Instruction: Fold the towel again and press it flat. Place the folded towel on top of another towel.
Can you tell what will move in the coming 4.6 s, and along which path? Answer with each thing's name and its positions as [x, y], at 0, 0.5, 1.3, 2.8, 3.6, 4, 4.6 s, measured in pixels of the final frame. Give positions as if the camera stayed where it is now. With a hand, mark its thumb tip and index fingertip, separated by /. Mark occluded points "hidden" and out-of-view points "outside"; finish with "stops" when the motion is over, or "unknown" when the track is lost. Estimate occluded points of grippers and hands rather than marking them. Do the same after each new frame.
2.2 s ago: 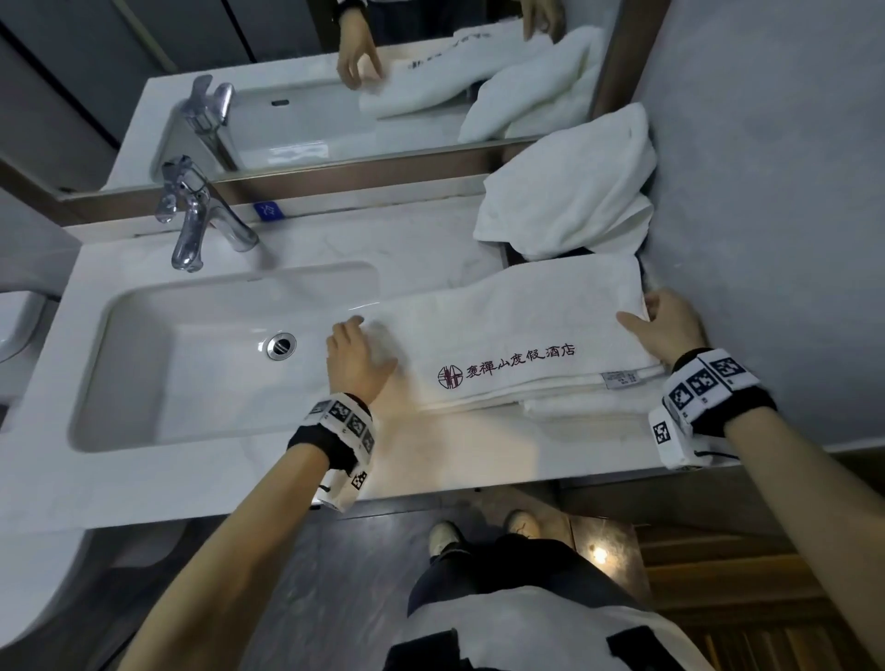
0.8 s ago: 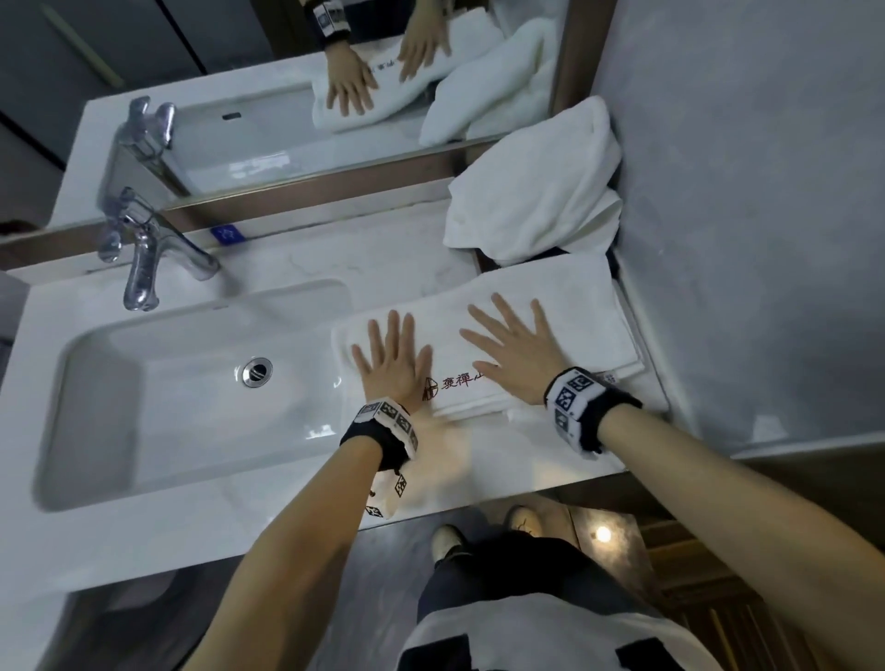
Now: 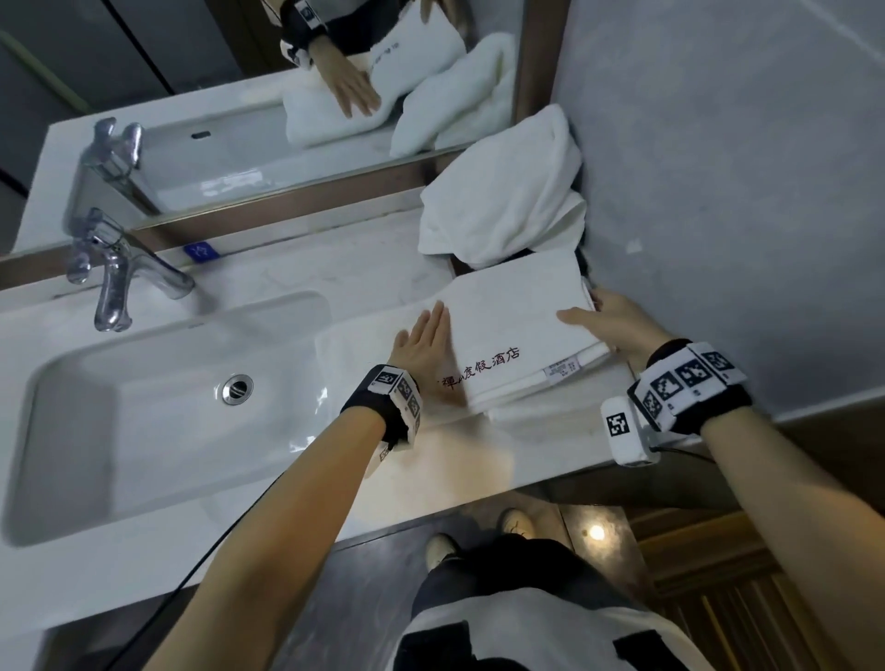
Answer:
white hotel towel with red lettering: [467, 339] [442, 349] [389, 356] [478, 320] [550, 337] [548, 335] [553, 347]
left hand: [466, 402]/[444, 312] [406, 358]/[375, 308] [292, 373]/[337, 390] [405, 303]/[409, 320] [547, 338]/[529, 295] [546, 348]/[522, 298] [496, 253]/[504, 227]
right hand: [557, 314]/[562, 299] [450, 311]/[450, 263] [319, 396]/[338, 331] [527, 298]/[548, 271] [568, 314]/[575, 274] [563, 321]/[572, 280] [565, 243]/[575, 225]

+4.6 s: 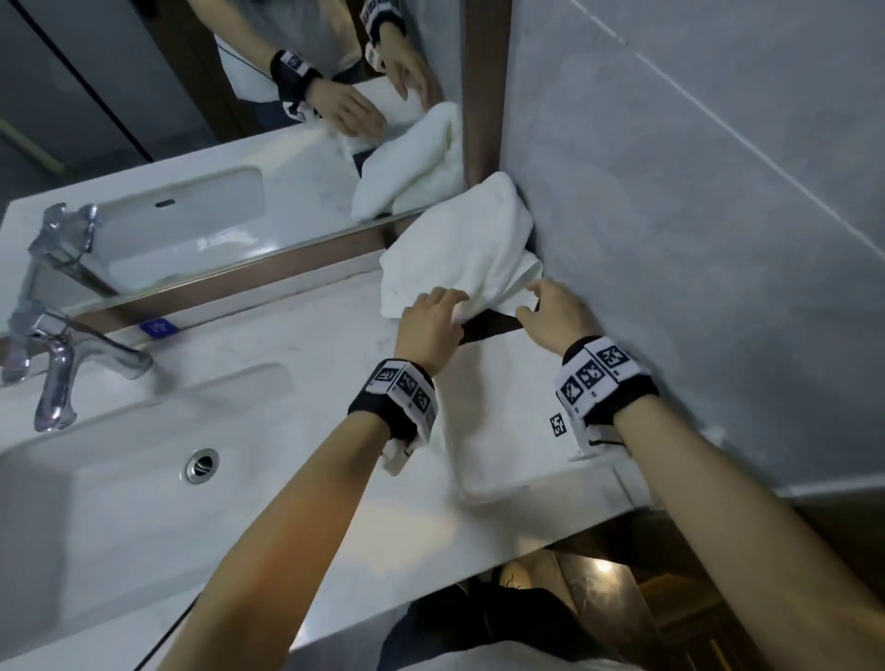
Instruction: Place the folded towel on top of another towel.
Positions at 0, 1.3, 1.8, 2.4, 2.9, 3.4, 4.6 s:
white hotel towel with red lettering: [460, 249] [339, 332] [329, 412] [335, 349] [344, 355] [347, 358] [309, 384]
left hand: [453, 322]/[461, 294] [289, 348]/[294, 351] [299, 458]/[264, 474] [216, 430]/[200, 433] [255, 401]/[264, 415] [270, 380]/[260, 401] [208, 354]/[208, 372]
right hand: [521, 307]/[532, 287] [378, 278]/[381, 268] [363, 360]/[351, 346] [363, 186]/[383, 170] [439, 208]/[447, 216] [404, 241]/[418, 242] [321, 288]/[345, 309]

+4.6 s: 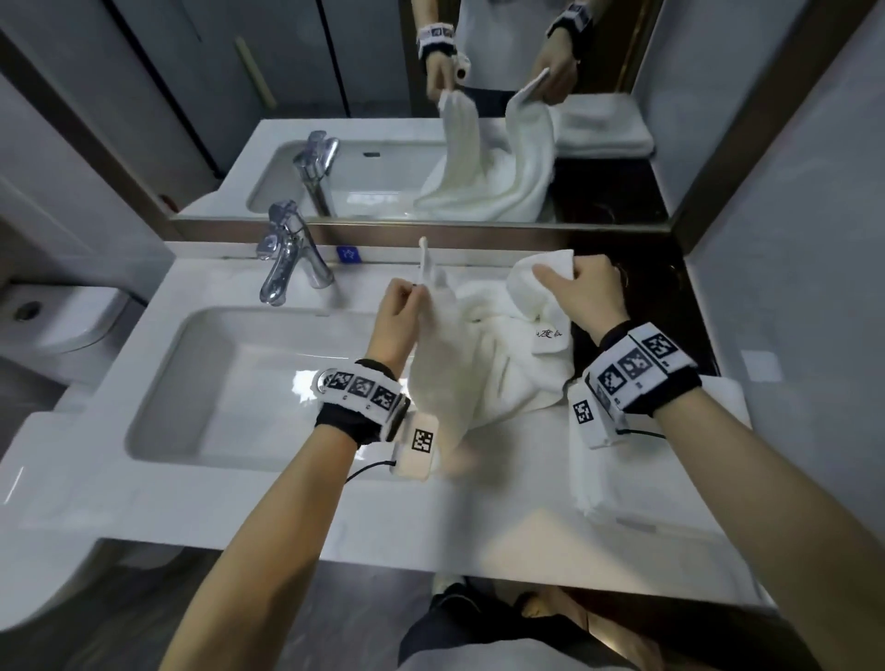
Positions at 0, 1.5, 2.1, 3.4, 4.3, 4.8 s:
white hotel towel with red lettering: [487, 346] [484, 366] [465, 322] [498, 344] [516, 296] [547, 311]
left hand: [421, 288]/[419, 303] [478, 269]/[477, 271] [405, 158]/[402, 160] [354, 236]/[365, 245] [339, 240]/[351, 251] [376, 266]/[383, 274]
right hand: [538, 266]/[553, 292] [514, 320]/[521, 312] [519, 337]/[529, 346] [613, 324]/[610, 349] [690, 220]/[682, 235] [715, 244]/[730, 272]

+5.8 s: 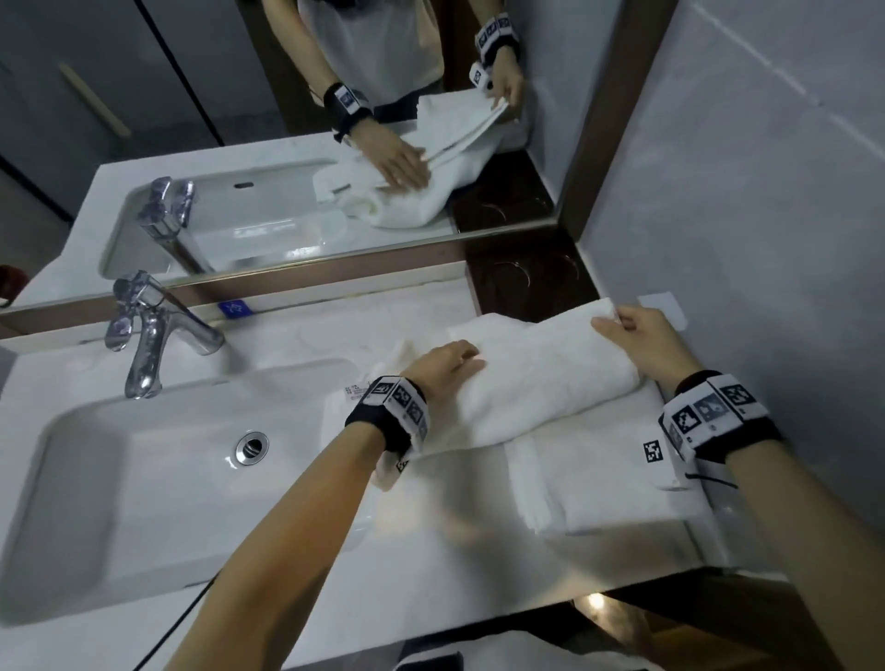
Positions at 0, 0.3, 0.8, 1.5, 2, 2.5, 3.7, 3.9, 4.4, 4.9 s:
white hotel towel with red lettering: [505, 376] [509, 379] [504, 378] [513, 379] [505, 380] [490, 377] [482, 379] [479, 380] [470, 308] [474, 303]
left hand: [479, 360]/[474, 355] [489, 369]/[485, 357] [484, 346]/[473, 350] [562, 322]/[546, 336] [518, 324]/[504, 344] [381, 410]/[379, 408] [352, 394]/[351, 401] [357, 402]/[350, 423] [282, 259]/[294, 273] [267, 263]/[280, 270]
right hand: [594, 320]/[589, 327] [586, 329]/[589, 306] [587, 316]/[599, 314] [576, 294]/[599, 300] [572, 287]/[580, 317] [572, 272]/[576, 295] [570, 284]/[583, 315] [568, 314]/[576, 326] [609, 198]/[610, 222] [605, 178]/[608, 204]

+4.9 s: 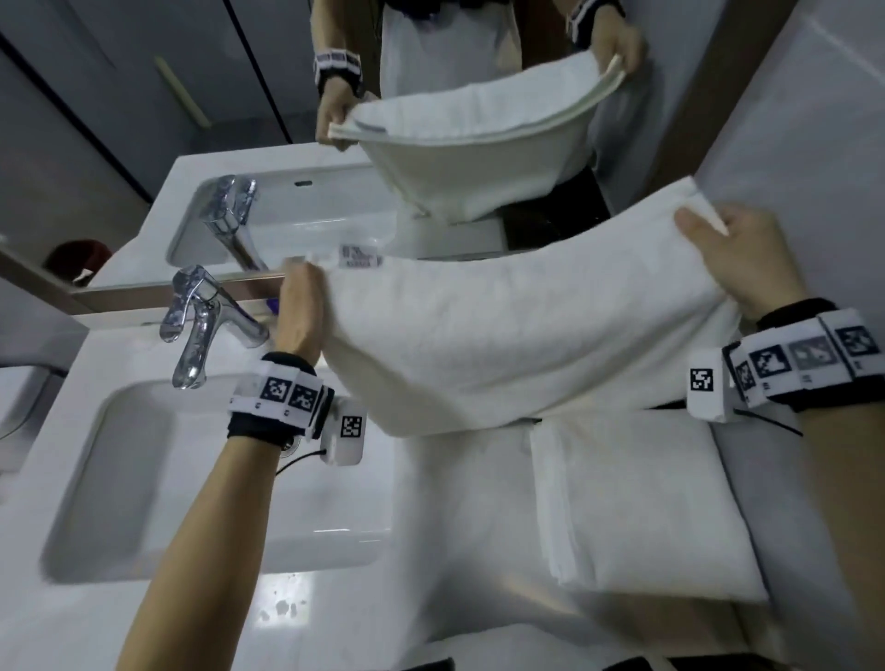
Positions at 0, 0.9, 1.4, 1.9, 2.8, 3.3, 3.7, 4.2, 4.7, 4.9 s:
white hotel towel with red lettering: [519, 332] [520, 357] [516, 356] [518, 361] [526, 392] [525, 382] [519, 371] [525, 412] [518, 400] [514, 377]
left hand: [314, 271]/[325, 279] [390, 355]/[400, 371] [382, 364]/[378, 377] [390, 404]/[387, 398] [400, 448]/[401, 459] [374, 403]/[357, 400] [356, 406]/[355, 410] [387, 515]/[368, 509] [365, 496]/[374, 474] [340, 437]/[345, 427]
right hand: [681, 210]/[680, 237] [625, 336]/[634, 343] [642, 317]/[644, 328] [627, 356]/[633, 350] [694, 379]/[679, 396] [688, 413]/[693, 402] [730, 357]/[733, 398] [727, 482]/[729, 446] [704, 428]/[701, 416] [695, 377]/[694, 368]

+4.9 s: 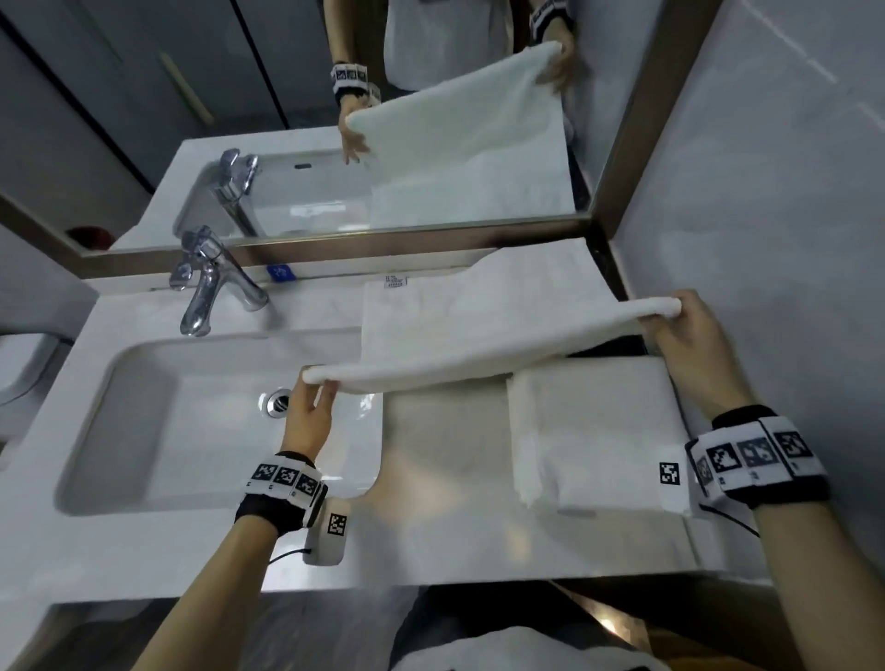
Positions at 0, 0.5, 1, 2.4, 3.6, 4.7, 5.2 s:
white hotel towel with red lettering: [491, 325] [477, 294] [486, 312] [491, 313] [488, 309] [490, 309] [506, 306]
left hand: [332, 378]/[337, 370] [333, 283]/[333, 295] [364, 293]/[357, 295] [371, 361]/[366, 355] [471, 298]/[471, 269] [470, 331]/[468, 311] [478, 318]/[491, 285]
right hand: [645, 313]/[646, 307] [604, 216]/[614, 218] [578, 243]/[593, 250] [630, 294]/[610, 309] [507, 288]/[505, 255] [563, 283]/[572, 289] [559, 261]/[566, 242]

